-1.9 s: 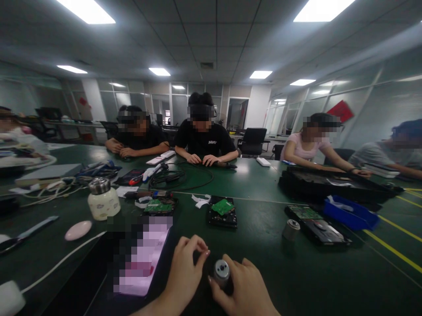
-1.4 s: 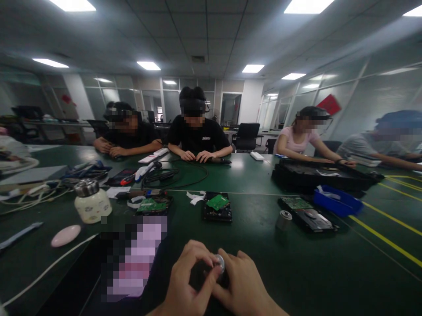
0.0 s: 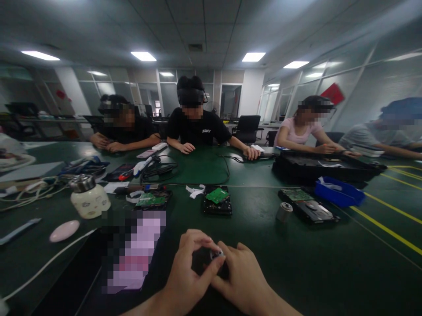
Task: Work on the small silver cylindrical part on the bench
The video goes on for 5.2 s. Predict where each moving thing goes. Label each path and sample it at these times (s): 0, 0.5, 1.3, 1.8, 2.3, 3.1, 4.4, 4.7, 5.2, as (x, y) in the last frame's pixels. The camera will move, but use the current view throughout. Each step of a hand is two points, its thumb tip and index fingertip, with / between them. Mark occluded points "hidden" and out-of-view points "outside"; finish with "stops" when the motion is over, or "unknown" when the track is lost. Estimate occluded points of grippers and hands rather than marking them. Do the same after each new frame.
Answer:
left hand: (216, 255)/(213, 246) (208, 241)/(203, 234) (212, 249)/(211, 248) (213, 254)/(214, 246) (214, 253)/(214, 243) (213, 253)/(217, 243) (204, 234)/(203, 235) (213, 251)/(210, 246) (212, 256)/(218, 247)

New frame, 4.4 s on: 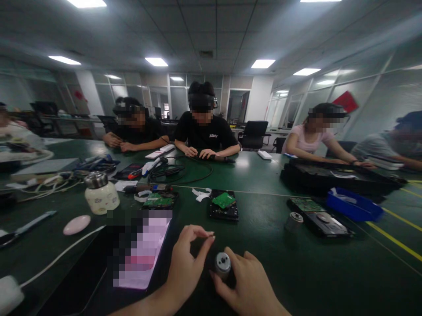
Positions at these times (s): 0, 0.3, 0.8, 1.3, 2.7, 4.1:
left hand: (210, 240)/(209, 240) (220, 258)/(218, 253) (219, 263)/(225, 255) (218, 261)/(223, 254) (208, 245)/(212, 243) (219, 265)/(228, 254)

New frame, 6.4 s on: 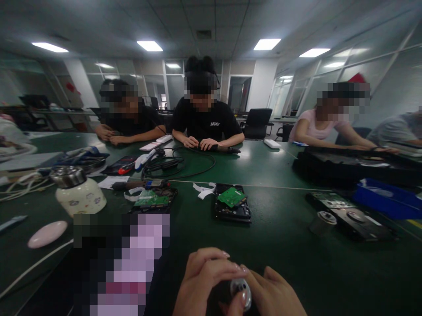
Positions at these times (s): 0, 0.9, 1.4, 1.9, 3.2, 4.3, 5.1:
left hand: (234, 287)/(243, 271) (235, 297)/(239, 273) (218, 254)/(218, 256) (234, 288)/(230, 289) (223, 300)/(237, 286) (213, 255)/(218, 239) (229, 294)/(239, 287)
right hand: (241, 297)/(228, 277) (231, 307)/(230, 289) (228, 304)/(237, 299) (231, 306)/(231, 292) (231, 304)/(235, 298) (225, 303)/(237, 298) (230, 309)/(233, 294)

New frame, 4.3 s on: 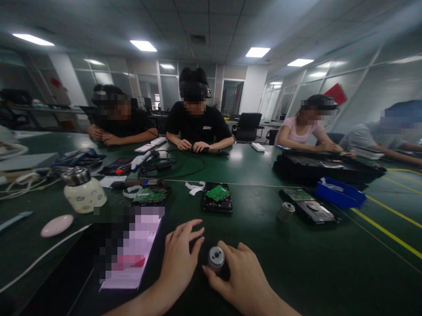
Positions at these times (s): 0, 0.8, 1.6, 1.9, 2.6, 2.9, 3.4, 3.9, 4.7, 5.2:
left hand: (200, 236)/(204, 224) (209, 255)/(215, 249) (196, 232)/(196, 229) (198, 232)/(197, 229) (209, 255)/(210, 251) (213, 269)/(221, 247) (208, 257)/(217, 250) (213, 256)/(220, 250) (204, 239)/(205, 239) (215, 253)/(211, 246)

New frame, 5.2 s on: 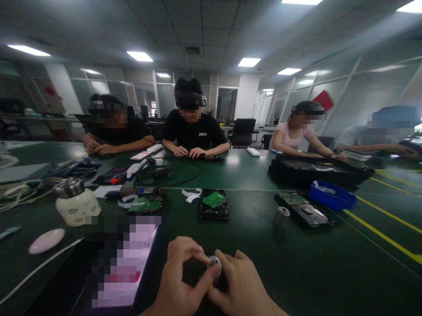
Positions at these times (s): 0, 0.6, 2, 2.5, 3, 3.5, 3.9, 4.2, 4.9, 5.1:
left hand: (211, 262)/(207, 255) (214, 274)/(220, 256) (203, 266)/(209, 259) (206, 259)/(207, 255) (197, 237)/(196, 232) (212, 264)/(215, 259) (208, 258)/(206, 254) (207, 259)/(206, 257) (210, 265)/(216, 257) (207, 261)/(205, 259)
right hand: (209, 281)/(212, 274) (208, 280)/(212, 275) (209, 278)/(212, 271) (208, 278)/(211, 270) (206, 278)/(214, 274) (211, 279)/(210, 272) (210, 280)/(208, 266) (212, 280)/(209, 270) (210, 282)/(210, 273) (211, 281)/(212, 274)

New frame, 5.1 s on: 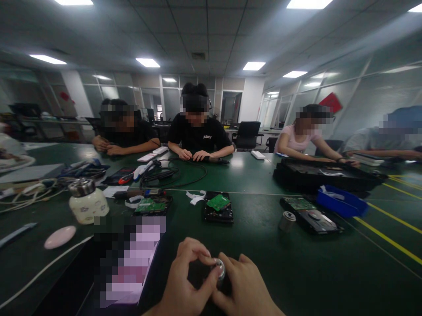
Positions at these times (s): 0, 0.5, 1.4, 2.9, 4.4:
left hand: (211, 264)/(210, 262) (214, 266)/(214, 261) (214, 269)/(218, 254) (210, 260)/(213, 258) (225, 293)/(231, 300)
right hand: (215, 284)/(216, 278) (213, 285)/(214, 276) (215, 285)/(215, 275) (214, 283)/(214, 272) (234, 244)/(229, 260)

